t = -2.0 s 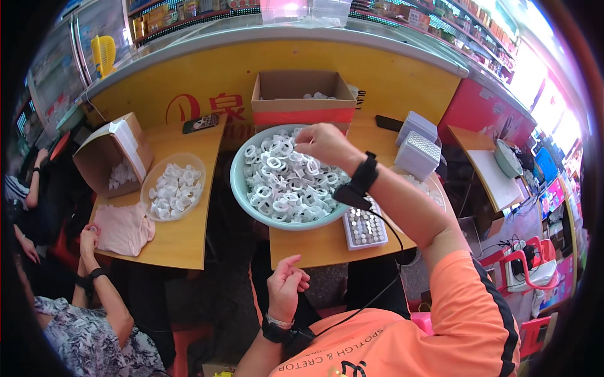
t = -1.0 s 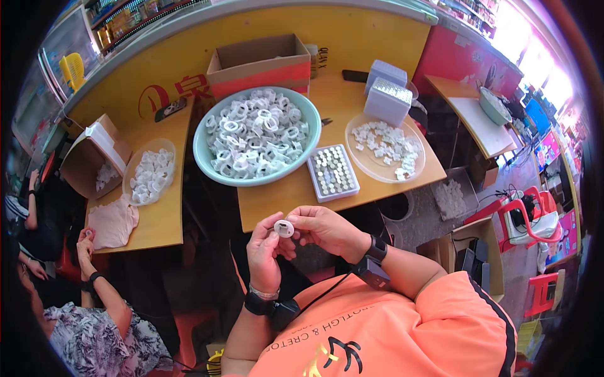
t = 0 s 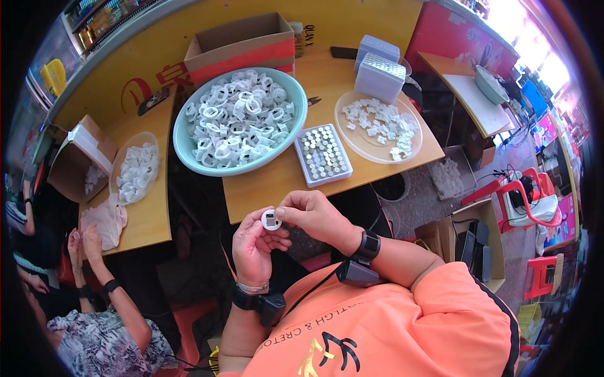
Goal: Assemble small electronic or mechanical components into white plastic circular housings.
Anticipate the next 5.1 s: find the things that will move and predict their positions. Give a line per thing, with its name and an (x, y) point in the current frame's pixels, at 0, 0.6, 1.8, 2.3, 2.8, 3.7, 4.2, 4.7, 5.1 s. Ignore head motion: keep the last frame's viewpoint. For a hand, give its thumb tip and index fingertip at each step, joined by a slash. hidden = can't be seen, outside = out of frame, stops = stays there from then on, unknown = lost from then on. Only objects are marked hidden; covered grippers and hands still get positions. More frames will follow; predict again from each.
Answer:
white plastic circular housing: (271, 220) (272, 221) (279, 229) (267, 221) (260, 220) (259, 219) (271, 223) (281, 228) (268, 221)
left hand: (255, 220)/(271, 209) (257, 221)/(272, 212) (263, 223)/(275, 215) (253, 219)/(266, 209) (247, 221)/(259, 207) (245, 220)/(256, 206) (262, 222)/(271, 212) (271, 224)/(283, 217) (256, 219)/(268, 210)
right hand: (277, 210)/(280, 216) (277, 209)/(280, 218) (283, 217)/(285, 218) (312, 164)/(313, 163) (312, 153)/(316, 152) (296, 189)/(300, 185) (280, 221)/(284, 216) (287, 226)/(293, 219) (313, 171)/(316, 168)

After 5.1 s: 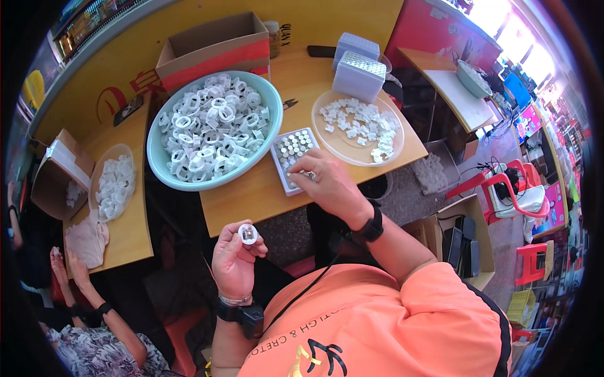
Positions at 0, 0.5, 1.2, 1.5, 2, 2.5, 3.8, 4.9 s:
white plastic circular housing: (248, 234) (243, 231) (239, 233) (245, 233) (246, 233) (251, 234) (269, 226) (241, 232)
left hand: (236, 233)/(247, 221) (230, 230)/(240, 219) (224, 233)/(238, 219) (232, 235)/(241, 220) (238, 234)/(247, 221) (242, 233)/(252, 219) (264, 229)/(271, 216) (229, 230)/(238, 221)
right hand: (292, 179)/(295, 176) (292, 165)/(297, 164) (295, 158)/(296, 156) (262, 221)/(264, 217) (256, 231)/(257, 228) (257, 233)/(260, 227) (269, 226)/(273, 218) (243, 231)/(247, 224)

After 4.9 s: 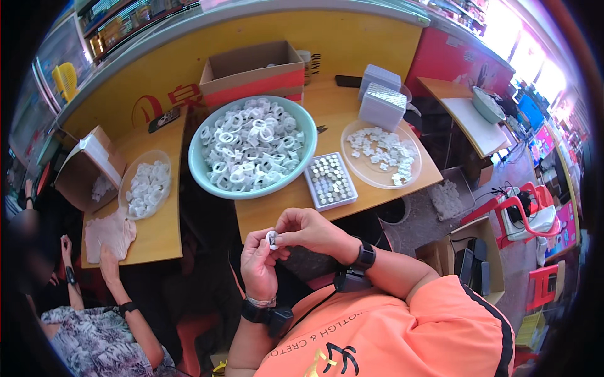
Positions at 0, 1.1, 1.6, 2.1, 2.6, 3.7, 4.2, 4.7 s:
white plastic circular housing: (273, 239) (269, 239) (272, 239) (291, 246) (283, 242) stops
small white plastic cover: hidden hidden hidden (303, 226) (289, 232) (285, 242) (286, 241) hidden
left hand: (262, 237)/(271, 230) (257, 237)/(266, 230) (260, 237)/(268, 230) (276, 241)/(290, 229) (268, 240)/(281, 231) (269, 240)/(280, 235) (276, 240)/(285, 231) (283, 243)/(285, 229)
right hand: (275, 239)/(279, 233) (356, 154)/(356, 152) (362, 141)/(361, 142) (308, 220)/(304, 223) (293, 230)/(293, 226) (293, 238)/(291, 233) stops

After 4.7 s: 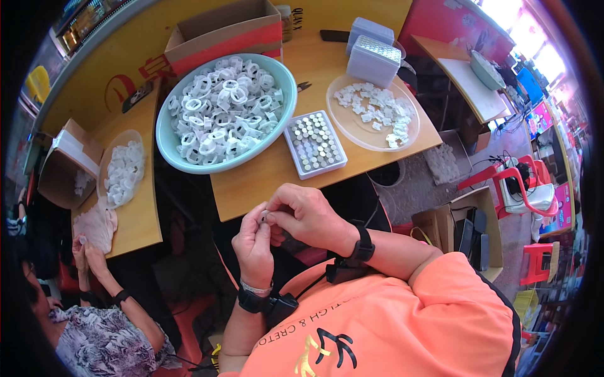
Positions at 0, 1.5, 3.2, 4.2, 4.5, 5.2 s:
white plastic circular housing: (263, 218) hidden outside hidden hidden hidden
white plastic circular housing: hidden hidden hidden hidden (261, 112) (257, 215)
left hand: (265, 219)/(266, 202) (259, 219)/(267, 209) (255, 220)/(259, 203) (258, 218)/(265, 205) (257, 219)/(264, 205) (241, 216)/(253, 203)
right hand: (271, 215)/(275, 208) (274, 223)/(269, 215) outside (270, 94)/(267, 95) (265, 104)/(261, 102) (256, 194)/(252, 188)

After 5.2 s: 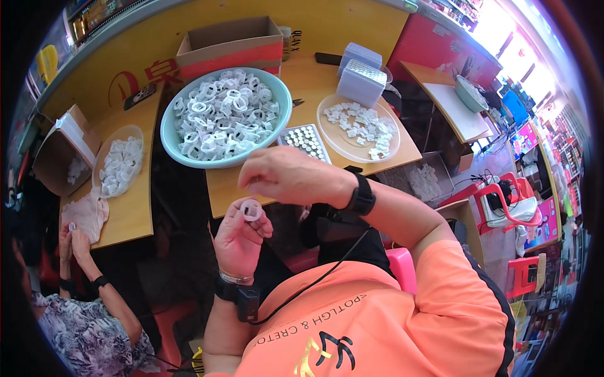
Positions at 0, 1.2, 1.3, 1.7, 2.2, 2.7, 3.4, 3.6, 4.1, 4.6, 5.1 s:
white plastic circular housing: (251, 210) (245, 212) (244, 213) (237, 211) (243, 209) (246, 210) (253, 212) (259, 212) (267, 218) (262, 218) (258, 215)
left hand: (236, 210)/(248, 199) (235, 213)/(243, 205) (232, 213)/(242, 205) (223, 211)/(238, 200) (232, 212)/(241, 202) (233, 214)/(242, 205) (240, 215)/(249, 206) (249, 216)/(256, 207) (263, 219)/(270, 215) (250, 217)/(260, 213) (245, 215)/(254, 210)
right hand: (253, 187)/(249, 183) (353, 131)/(351, 130) (355, 133)/(353, 131) (308, 140)/(308, 141) (308, 146)/(309, 147) (307, 147)/(308, 147) (291, 180)/(292, 173) (274, 211)/(275, 205) (277, 220)/(279, 214) (298, 179)/(298, 175) (311, 155)/(309, 155)

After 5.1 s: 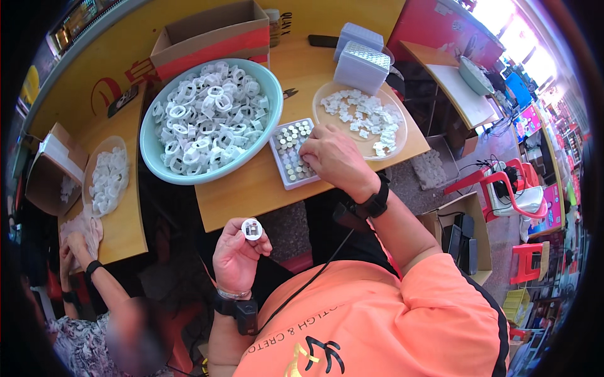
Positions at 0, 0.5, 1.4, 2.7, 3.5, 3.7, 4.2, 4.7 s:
white plastic circular housing: (252, 229) (249, 226) (255, 231) (258, 230) (261, 231) (238, 226) stops
silver button battery: hidden (268, 198) (258, 231) hidden hidden hidden hidden hidden
left hand: (238, 231)/(248, 223) (236, 229)/(246, 220) (247, 233)/(254, 220) (248, 231)/(257, 221) (256, 233)/(260, 223) (228, 227)/(234, 219) unknown
right hand: (308, 155)/(306, 154) (278, 200)/(281, 195) (263, 231)/(267, 225) (263, 228)/(268, 222) (266, 228)/(270, 220) (305, 183)/(301, 178) (358, 128)/(357, 124) (357, 126)/(356, 121)

